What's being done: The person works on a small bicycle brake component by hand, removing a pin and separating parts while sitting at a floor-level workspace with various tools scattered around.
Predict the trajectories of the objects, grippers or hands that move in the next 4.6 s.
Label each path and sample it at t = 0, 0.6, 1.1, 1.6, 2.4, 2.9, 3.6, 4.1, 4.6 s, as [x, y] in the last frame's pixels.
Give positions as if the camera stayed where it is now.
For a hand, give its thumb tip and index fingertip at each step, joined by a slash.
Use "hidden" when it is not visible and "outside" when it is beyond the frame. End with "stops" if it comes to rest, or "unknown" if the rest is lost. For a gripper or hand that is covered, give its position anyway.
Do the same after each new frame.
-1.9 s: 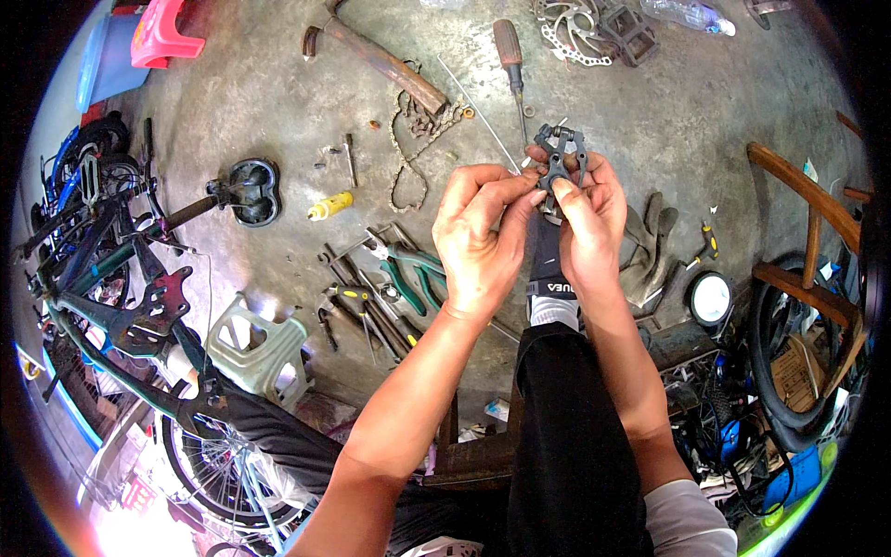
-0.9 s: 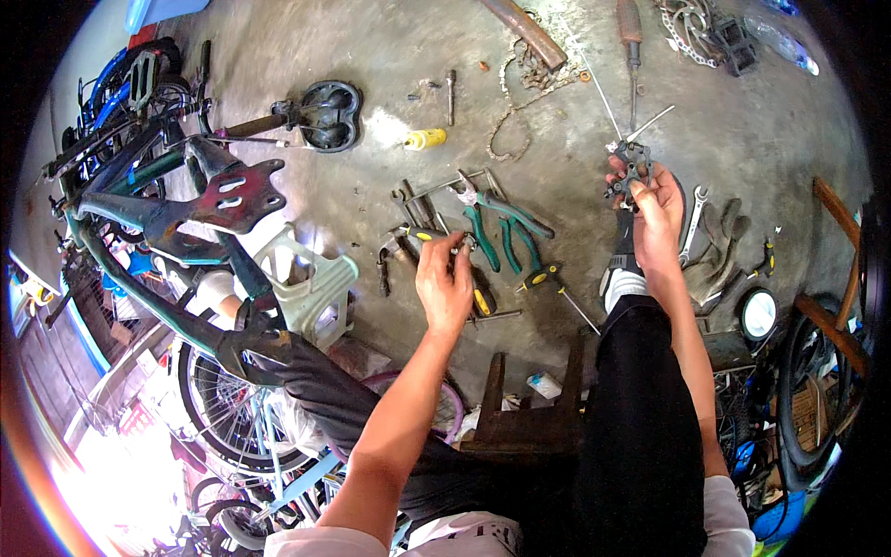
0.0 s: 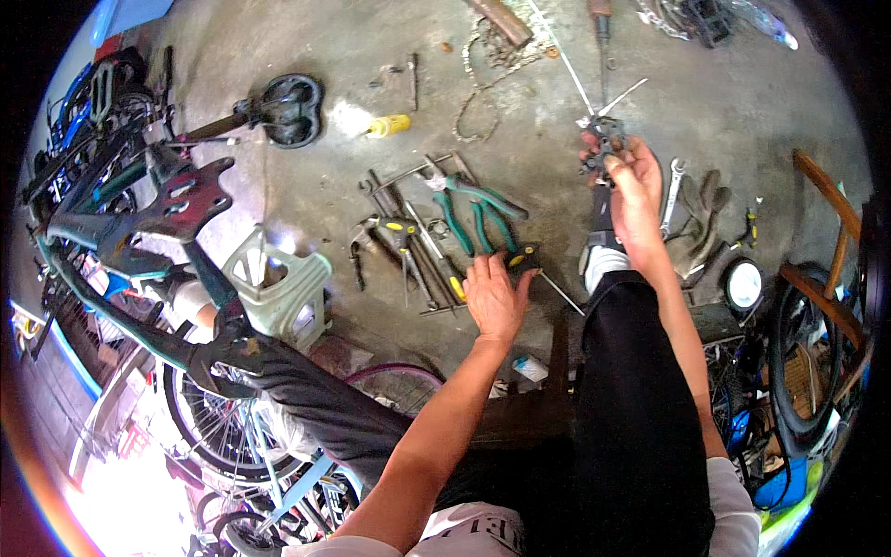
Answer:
black bicycle brake caliper: [603, 148] [602, 142] [605, 143] [604, 142] [611, 136] [608, 135] [606, 138] [608, 139] [613, 102]
black and yellow T-handle hex key: [529, 263] [429, 278] [513, 276] [506, 249] [549, 173] stops
black and yellow T-handle hex key: [400, 237] [400, 237] [400, 237] [400, 237] [400, 237] [400, 237] [436, 231] [506, 193] [505, 128]
left hand: [528, 272]/[504, 257] [448, 308]/[417, 279] [525, 313]/[514, 295] [521, 283]/[512, 266] [463, 326]/[466, 327] [452, 278]/[441, 279] [447, 241]/[363, 180] [511, 190]/[464, 147] [503, 139]/[451, 91]
right hand: [609, 158]/[607, 141] [598, 158]/[606, 143] [597, 161]/[607, 142] [602, 157]/[608, 141] [614, 144]/[610, 129] [615, 143]/[611, 131] [602, 156]/[609, 139] [599, 153]/[609, 137] [605, 116]/[614, 103]

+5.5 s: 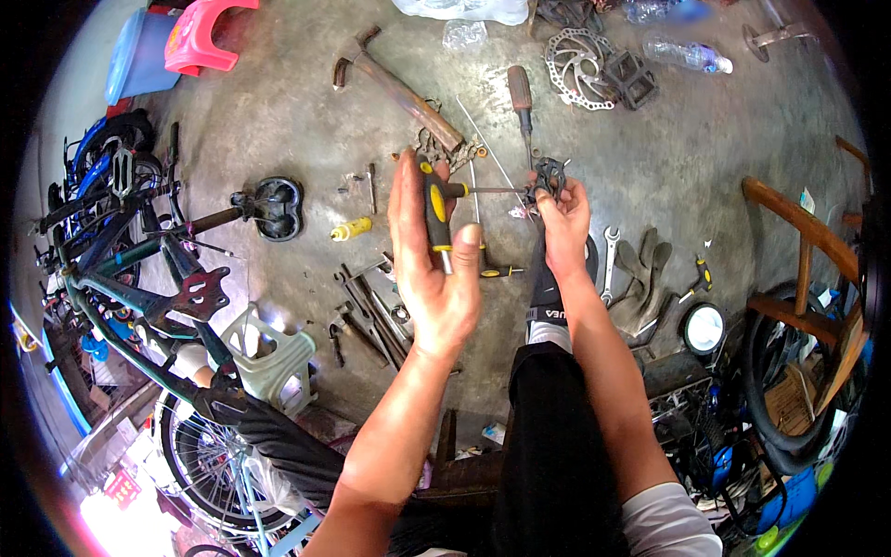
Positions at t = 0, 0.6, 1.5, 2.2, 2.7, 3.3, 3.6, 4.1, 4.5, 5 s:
black and yellow T-handle hex key: [450, 191] [456, 202] [488, 156] [466, 161] [486, 146] [480, 160] [475, 157] [495, 150] [470, 171] [462, 142]
left hand: [479, 221]/[406, 164] [412, 190]/[457, 156] [432, 172]/[455, 143] [441, 172]/[456, 132] [485, 181]/[450, 125] [483, 133]/[496, 121] [457, 171]/[490, 138] [484, 173]/[460, 120] [449, 145]/[484, 121] [475, 178]/[474, 150]

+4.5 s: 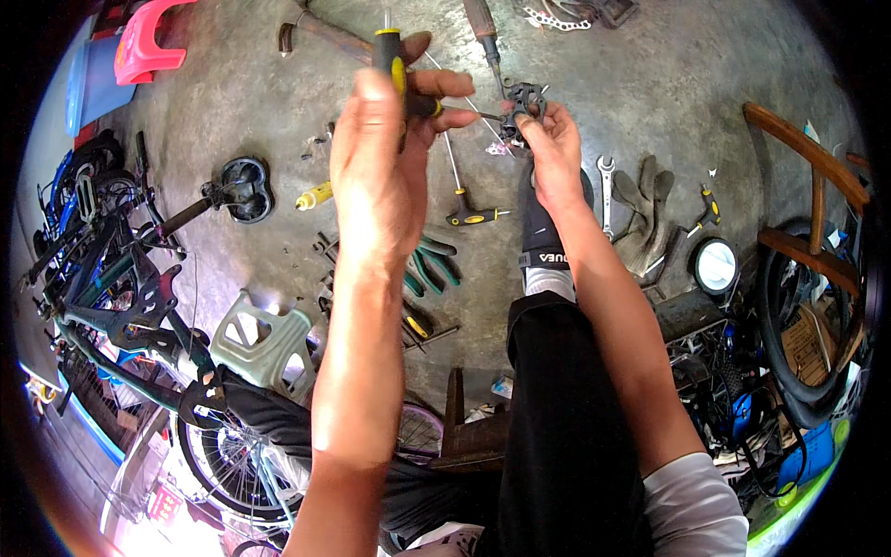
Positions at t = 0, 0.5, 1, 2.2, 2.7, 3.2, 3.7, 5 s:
black and yellow T-handle hex key: [416, 103] [404, 72] [419, 97] [448, 86] [424, 116] [423, 108] [429, 122] [486, 324]
left hand: [376, 75]/[425, 44] [422, 110]/[413, 76] [353, 102]/[405, 66] [411, 108]/[410, 53] [394, 75]/[439, 53] [412, 119]/[458, 91] [423, 129]/[456, 91] [310, 310]/[308, 312]

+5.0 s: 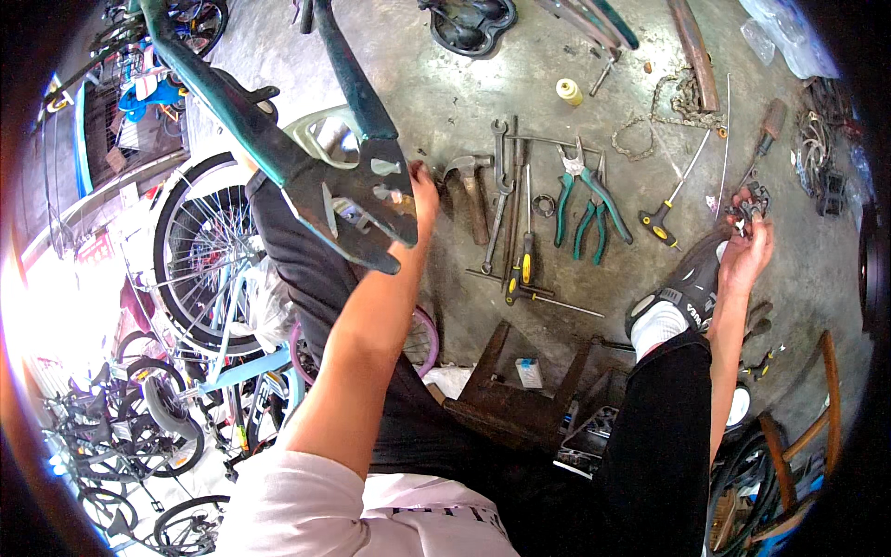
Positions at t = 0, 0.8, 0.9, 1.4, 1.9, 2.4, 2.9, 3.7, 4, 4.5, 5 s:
black bicycle brake caliper: [749, 207] [753, 214] [751, 211] [756, 218] [750, 214] [746, 212] [729, 205] [714, 205] stops
small dark bolt: hidden [715, 206] [736, 216] [748, 227] [741, 214] [737, 204] hidden hidden hidden hidden hidden
left hand: [421, 169]/[414, 169] [705, 212]/[706, 195] [724, 219]/[727, 203] [740, 224]/[746, 213] [734, 216]/[737, 205] [731, 207]/[732, 194] [720, 194]/[718, 183] [708, 180]/[706, 174] [707, 184]/[705, 179] [705, 181]/[711, 176] [636, 231]/[639, 216]
right hand: [756, 212]/[754, 201] [742, 227]/[754, 214] [735, 225]/[754, 214] [728, 229]/[753, 217] [723, 223]/[749, 211] [722, 218]/[746, 208] [706, 219]/[731, 203] [713, 230]/[721, 201] [728, 225]/[717, 201] [733, 220]/[719, 202] [740, 218]/[721, 200]

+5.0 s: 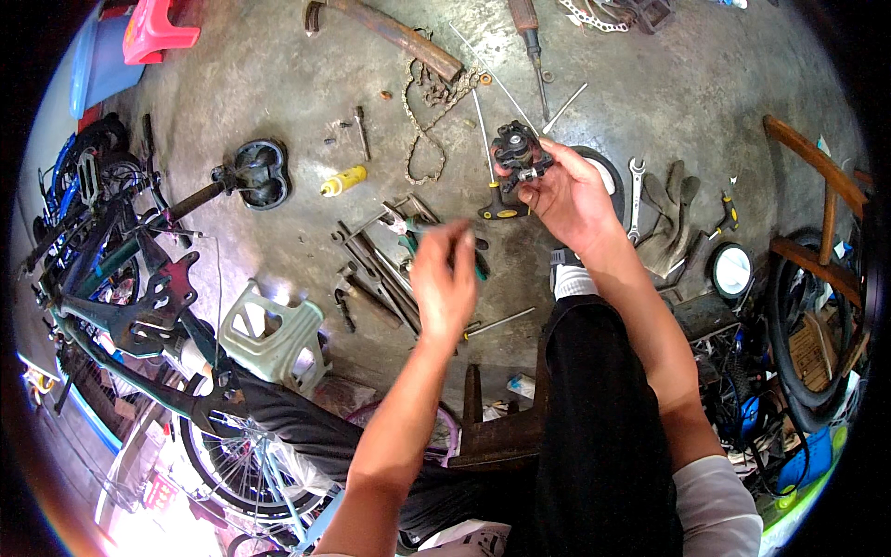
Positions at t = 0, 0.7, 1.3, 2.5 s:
black bicycle brake caliper: [519, 153] [521, 139] [532, 135] [547, 141]
black and yellow T-handle hex key: [465, 336] [483, 324] [454, 337] [430, 258]
left hand: [470, 241]/[465, 225] [476, 333]/[474, 326] [448, 324]/[453, 309] [371, 306]/[397, 243]
right hand: [547, 140]/[516, 144] [554, 140]/[535, 133] [552, 143]/[534, 125] [539, 155]/[547, 137]

